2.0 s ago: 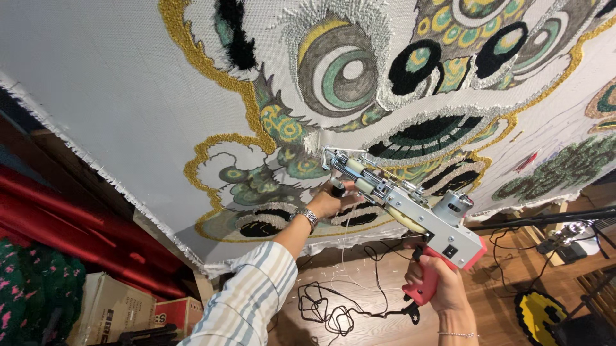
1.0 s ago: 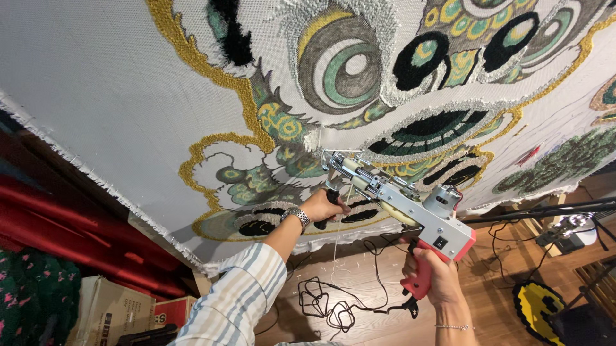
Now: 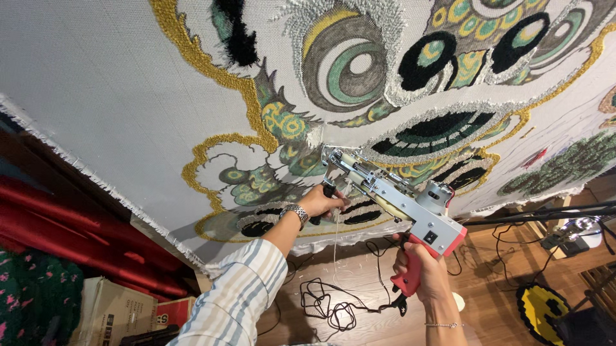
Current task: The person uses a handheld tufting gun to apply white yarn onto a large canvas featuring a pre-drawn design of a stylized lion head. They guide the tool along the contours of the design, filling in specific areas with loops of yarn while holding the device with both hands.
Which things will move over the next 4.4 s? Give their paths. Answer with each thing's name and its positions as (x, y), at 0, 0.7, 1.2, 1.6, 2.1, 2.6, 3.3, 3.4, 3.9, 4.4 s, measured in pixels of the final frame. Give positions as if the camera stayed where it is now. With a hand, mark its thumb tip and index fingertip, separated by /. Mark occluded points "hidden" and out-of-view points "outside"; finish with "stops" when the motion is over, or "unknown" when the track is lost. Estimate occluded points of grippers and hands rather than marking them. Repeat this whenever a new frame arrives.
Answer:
grey and red tufting gun: (405, 205) (386, 197) (387, 201) (382, 203) (370, 200) (371, 199) (374, 194) (375, 192) stops
white yarn strand: (336, 231) (324, 219) (321, 217) (433, 281) stops
left hand: (347, 202)/(341, 202) (331, 183)/(326, 185) (332, 189)/(323, 189) (325, 183)/(308, 184) (294, 170)/(290, 165) (295, 165)/(289, 160) (295, 158)/(292, 159) (296, 158)/(291, 157) (297, 156)/(292, 156) (297, 156)/(292, 150)
right hand: (409, 245)/(397, 240) (379, 232)/(374, 224) (379, 235)/(374, 226) (375, 237)/(371, 228) (361, 235)/(360, 232) (362, 233)/(362, 231) (366, 229)/(364, 223) stops

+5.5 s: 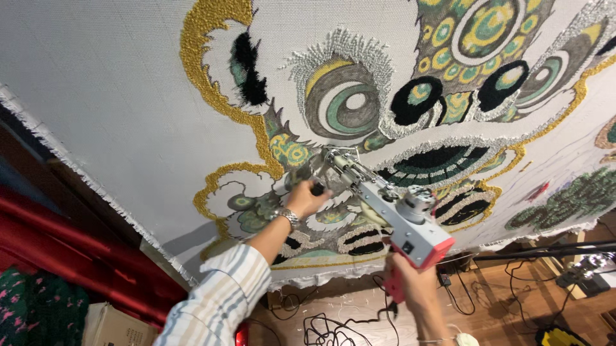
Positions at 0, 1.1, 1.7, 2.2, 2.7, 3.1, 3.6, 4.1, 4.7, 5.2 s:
grey and red tufting gun: (397, 217) (422, 231) (414, 233) (426, 238) (426, 244) (426, 244) (427, 249) (424, 250) (407, 240) (402, 235)
white yarn strand: hidden (366, 257) (355, 261) (371, 259) (371, 259) (371, 259) (371, 259) (371, 259) (349, 255) (344, 251)
left hand: (331, 196)/(319, 193) (362, 222)/(363, 226) (352, 232)/(347, 233) (322, 184)/(317, 179) (323, 180)/(320, 180) (329, 203)/(324, 205) (324, 178)/(322, 180) (362, 240)/(349, 213) (356, 228)/(356, 232) (351, 223)/(351, 227)
right hand: (392, 255)/(389, 242) (433, 276)/(419, 263) (422, 278)/(409, 266) (437, 286)/(424, 272) (436, 291)/(422, 278) (434, 292)/(421, 278) (436, 297)/(422, 284) (430, 296)/(414, 283) (411, 284)/(399, 274) (402, 276)/(390, 268)

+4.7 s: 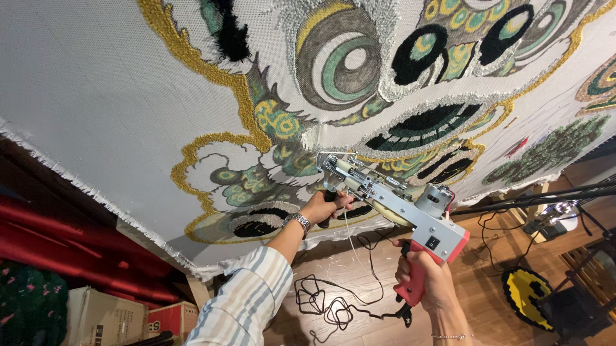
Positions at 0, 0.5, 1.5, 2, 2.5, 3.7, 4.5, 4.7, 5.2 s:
grey and red tufting gun: (404, 209) (399, 204) (364, 207) (365, 205) (362, 206) (368, 198) (369, 189) stops
white yarn strand: (348, 232) (344, 229) (422, 281) stops
left hand: (349, 199)/(349, 202) (343, 193)/(343, 197) (294, 169)/(288, 169) (294, 165)/(290, 166) (300, 168)/(292, 161) (299, 157)/(291, 158) (299, 153)/(292, 148) (300, 153)/(292, 147) (302, 150)/(293, 147)
right hand: (412, 254)/(397, 245) (402, 248)/(389, 239) (349, 241)/(347, 236) (351, 239)/(347, 235) (349, 242)/(350, 238) (359, 234)/(360, 238) (360, 228)/(360, 223) stops

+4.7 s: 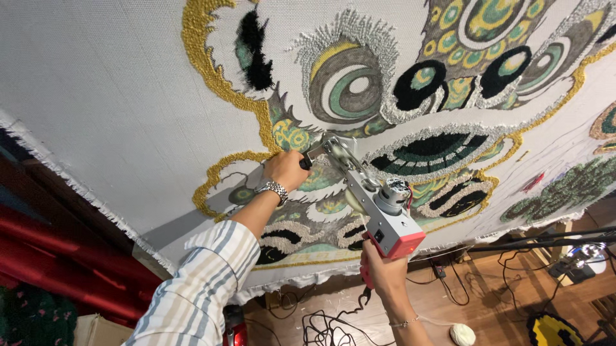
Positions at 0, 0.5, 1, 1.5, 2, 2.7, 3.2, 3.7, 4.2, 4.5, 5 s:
grey and red tufting gun: (375, 207) (377, 207) (378, 208) (392, 210) (429, 206) (423, 223) (412, 222) (413, 223) (409, 216) (406, 213) (410, 208)
white yarn strand: (433, 322) (433, 322) (433, 322) (433, 322) (379, 234) (374, 260) (354, 253) (350, 248) (346, 242) (343, 239) (352, 237)
left hand: (312, 174)/(304, 169) (313, 171)/(305, 168) (315, 169)/(307, 166) (332, 176)/(322, 173) (379, 197)/(376, 198) (366, 215)/(364, 219) (352, 223)/(352, 224) (353, 219)/(354, 219) (351, 213)/(350, 213) (350, 208)/(347, 210) (347, 204)/(352, 207)
right hand: (366, 241)/(366, 238) (367, 242)/(367, 240) (369, 242)/(369, 240) (383, 245)/(383, 233) (443, 260)/(427, 243) (434, 271)/(420, 255) (421, 268)/(410, 255) (424, 268)/(415, 253) (417, 259)/(404, 247) (411, 255)/(399, 245) (419, 248)/(404, 238)

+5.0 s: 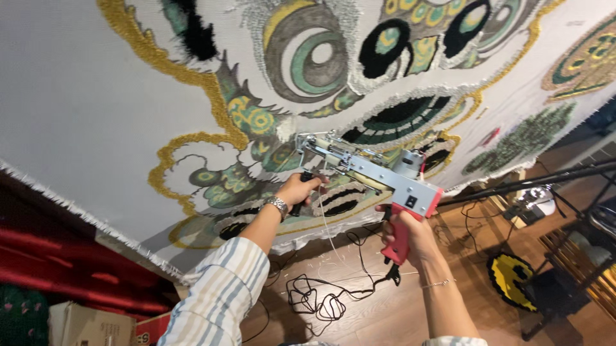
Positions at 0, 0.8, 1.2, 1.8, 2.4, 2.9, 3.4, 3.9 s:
grey and red tufting gun: (384, 178) (380, 174) (381, 174) (391, 182) (390, 185) (390, 184) (383, 181) (364, 182)
white yarn strand: (324, 217) (334, 218) (335, 217) (330, 224) (328, 225) (327, 224) (322, 218) (424, 256)
left hand: (321, 180)/(327, 182) (319, 177)/(327, 179) (320, 178)/(328, 180) (326, 186)/(328, 191) (325, 186)/(328, 192) (323, 186)/(325, 190) (320, 184)/(321, 188) (302, 173)/(288, 179)
right hand: (395, 217)/(380, 209) (389, 208)/(382, 206) (389, 211)/(381, 209) (401, 222)/(389, 218) (400, 224)/(392, 217) (398, 224)/(388, 217) (390, 219)/(380, 217) (366, 217)/(366, 210)

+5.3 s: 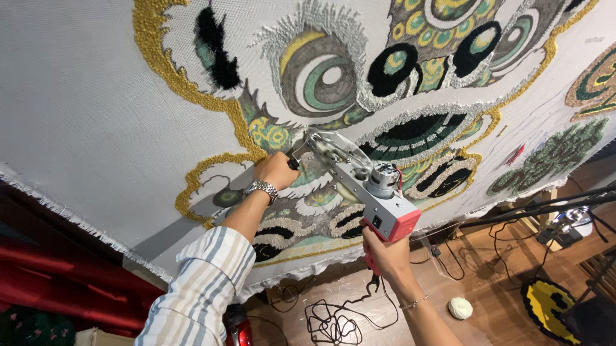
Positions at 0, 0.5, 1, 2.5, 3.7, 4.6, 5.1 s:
grey and red tufting gun: (368, 196) (367, 191) (370, 190) (446, 181) (372, 180) (355, 180) (367, 192)
white yarn strand: (433, 258) (433, 258) (433, 258) (399, 251) stops
left hand: (298, 173)/(290, 174) (298, 168)/(292, 170) (302, 165)/(293, 167) (377, 206)/(384, 208) (331, 217)/(335, 216) (316, 212)/(321, 212) (321, 216)/(324, 217)
right hand: (365, 228)/(365, 226) (365, 225)/(366, 223) (367, 223)/(366, 220) (395, 247)/(385, 229) (613, 139)/(602, 132) unknown

